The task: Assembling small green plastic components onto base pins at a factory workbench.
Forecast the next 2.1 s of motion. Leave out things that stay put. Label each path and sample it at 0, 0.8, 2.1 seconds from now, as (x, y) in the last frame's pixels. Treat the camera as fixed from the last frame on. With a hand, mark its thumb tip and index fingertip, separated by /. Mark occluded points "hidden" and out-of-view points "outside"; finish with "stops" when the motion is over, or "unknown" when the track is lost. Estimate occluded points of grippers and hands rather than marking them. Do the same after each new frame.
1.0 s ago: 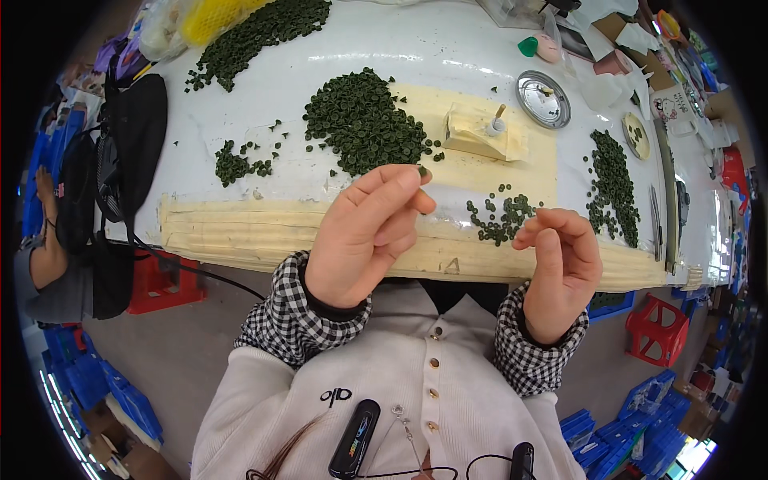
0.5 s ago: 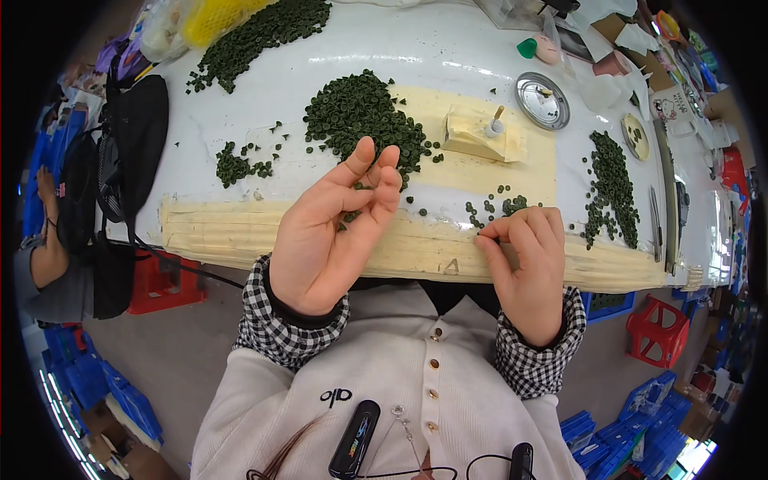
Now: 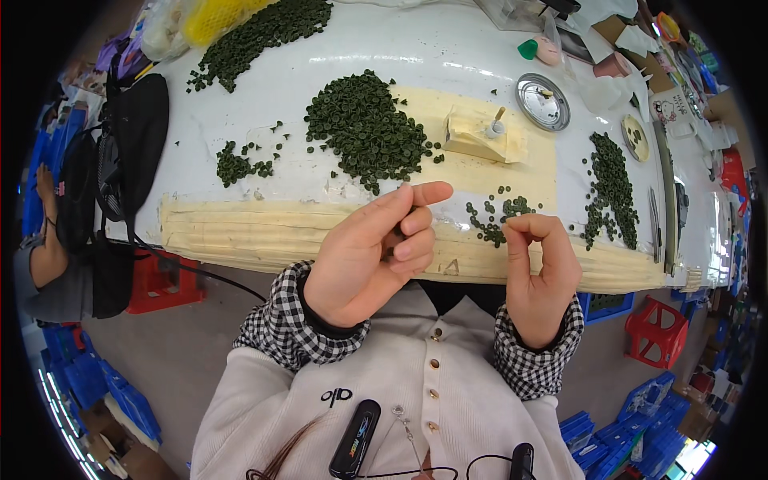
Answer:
small green plastic disc: (503, 222) (494, 228) (483, 236)
left hand: (409, 190)/(448, 191) (429, 202)/(458, 199) (433, 214)/(461, 214)
right hand: (512, 233)/(518, 226) (504, 240)/(508, 226) (495, 253)/(499, 238)

